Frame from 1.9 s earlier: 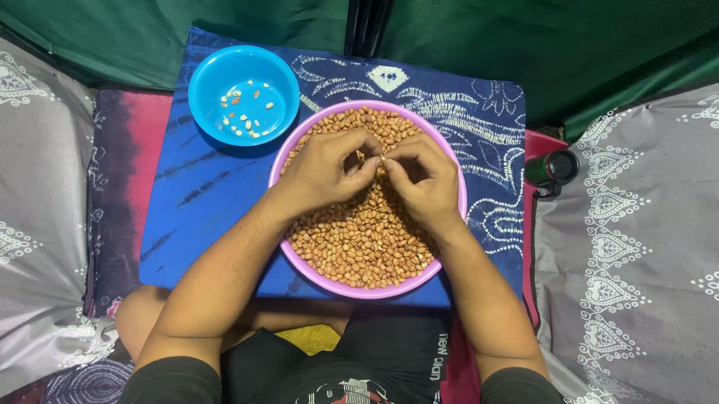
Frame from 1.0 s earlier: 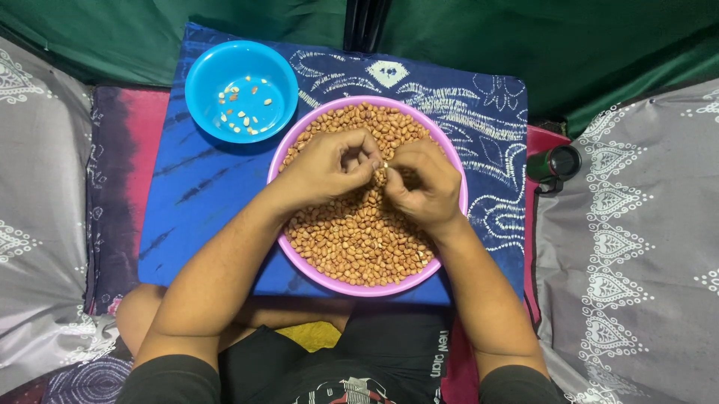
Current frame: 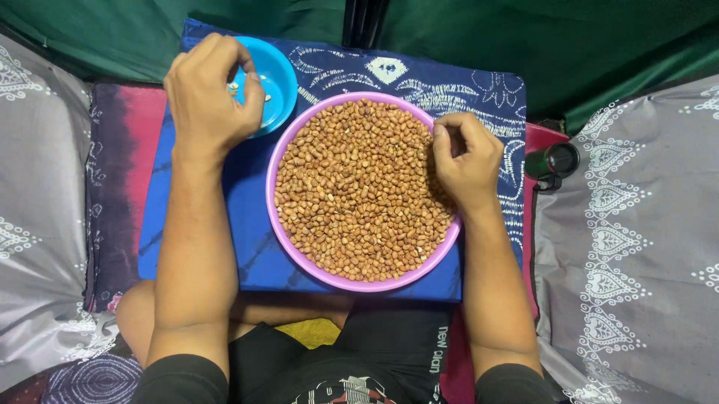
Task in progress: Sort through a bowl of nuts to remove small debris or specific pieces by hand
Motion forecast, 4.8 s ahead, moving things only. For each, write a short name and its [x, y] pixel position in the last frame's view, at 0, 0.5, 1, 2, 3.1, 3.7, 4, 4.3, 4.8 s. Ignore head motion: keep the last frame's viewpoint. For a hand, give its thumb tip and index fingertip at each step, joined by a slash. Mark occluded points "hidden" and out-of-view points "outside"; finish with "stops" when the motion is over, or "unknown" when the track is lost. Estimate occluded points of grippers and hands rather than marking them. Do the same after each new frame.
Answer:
left hand: [252, 76]/[246, 73] [292, 92]/[295, 90] [335, 154]/[347, 140] [364, 174]/[372, 159] [368, 167]/[366, 166] [363, 167]/[365, 167] [364, 169]/[359, 167] [365, 169]/[359, 166] [370, 165]/[374, 168]
right hand: [440, 128]/[440, 127] [386, 178]/[379, 164] [385, 163]/[379, 147] [382, 171]/[381, 165] [379, 163]/[379, 163] [379, 165]/[378, 165] [378, 165]/[377, 165] [378, 168]/[379, 166] [383, 161]/[383, 163]

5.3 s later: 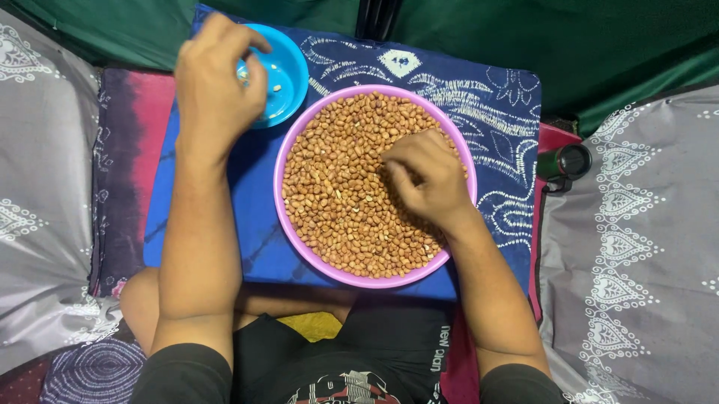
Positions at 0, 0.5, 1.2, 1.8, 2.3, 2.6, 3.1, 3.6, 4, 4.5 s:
small peanut piece: hidden hidden hidden hidden [389, 150] [388, 150] [393, 145] [389, 141] [340, 125] [267, 92]
left hand: [251, 60]/[259, 51] [318, 99]/[324, 92] [336, 115]/[337, 112] [338, 118]/[341, 116] [370, 144]/[376, 141] [379, 151]/[379, 149] [349, 132]/[355, 134] [309, 211]/[305, 201] [303, 207]/[303, 202] [299, 212]/[298, 206]
right hand: [393, 165]/[386, 159] [349, 205]/[336, 185] [348, 207]/[345, 202] [344, 211]/[350, 208] [390, 152]/[389, 148] [388, 149]/[386, 146] [395, 144]/[394, 143] [389, 142]/[388, 140] [342, 127]/[339, 121] [286, 95]/[271, 93]

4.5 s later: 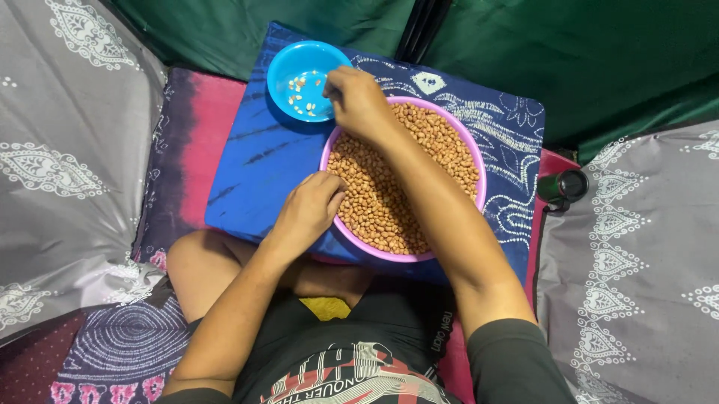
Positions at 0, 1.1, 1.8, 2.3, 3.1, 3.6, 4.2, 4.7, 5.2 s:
left hand: [341, 196]/[341, 190] [363, 187]/[369, 182] [367, 187]/[373, 182] [366, 188]/[371, 182] [362, 189]/[365, 189] [368, 188]/[365, 185] [374, 172]/[374, 168] [402, 199]/[403, 161] [411, 179]/[421, 161]
right hand: [341, 99]/[329, 96] [405, 201]/[409, 169] [403, 187]/[408, 160] [393, 198]/[394, 171] [402, 199]/[393, 161] [394, 155]/[388, 136] [407, 208]/[417, 172] [402, 207]/[408, 174] [426, 186]/[418, 167]

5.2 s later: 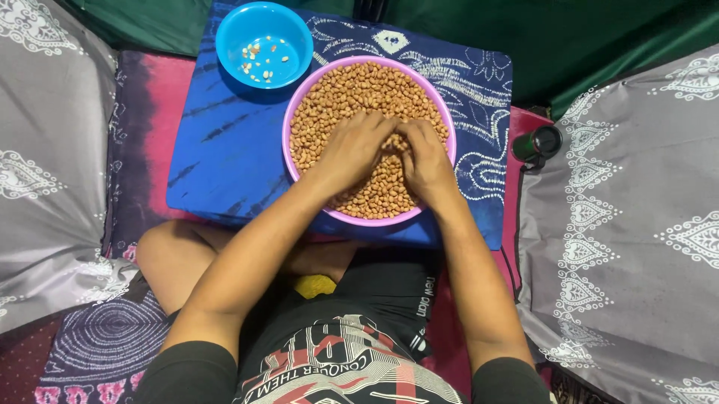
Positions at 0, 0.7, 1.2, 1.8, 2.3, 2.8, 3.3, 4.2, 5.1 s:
handful of brown peanuts: hidden hidden hidden hidden [374, 167] [380, 133] [386, 100] hidden hidden
left hand: [387, 143]/[396, 123] [343, 142]/[352, 126] [359, 166]/[369, 134] [363, 134]/[367, 109] [359, 189]/[373, 132] [361, 145]/[368, 116] [378, 113]/[393, 82] [351, 157]/[357, 153] [352, 158]/[356, 154]
right hand: [404, 150]/[394, 130] [389, 158]/[392, 125] [386, 169]/[372, 127] [397, 128]/[393, 110] [384, 191]/[378, 140] [396, 152]/[377, 120] [393, 118]/[394, 104] [412, 175]/[416, 169] [403, 176]/[405, 165]

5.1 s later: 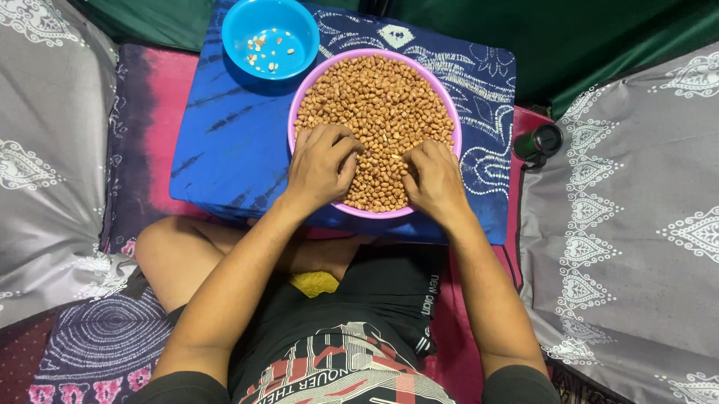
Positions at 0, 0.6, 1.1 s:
left hand: [354, 155]/[359, 151] [357, 155]/[363, 147] [397, 157]/[399, 157]
right hand: [404, 175]/[406, 163] [418, 161]/[420, 159] [411, 161]/[410, 156]

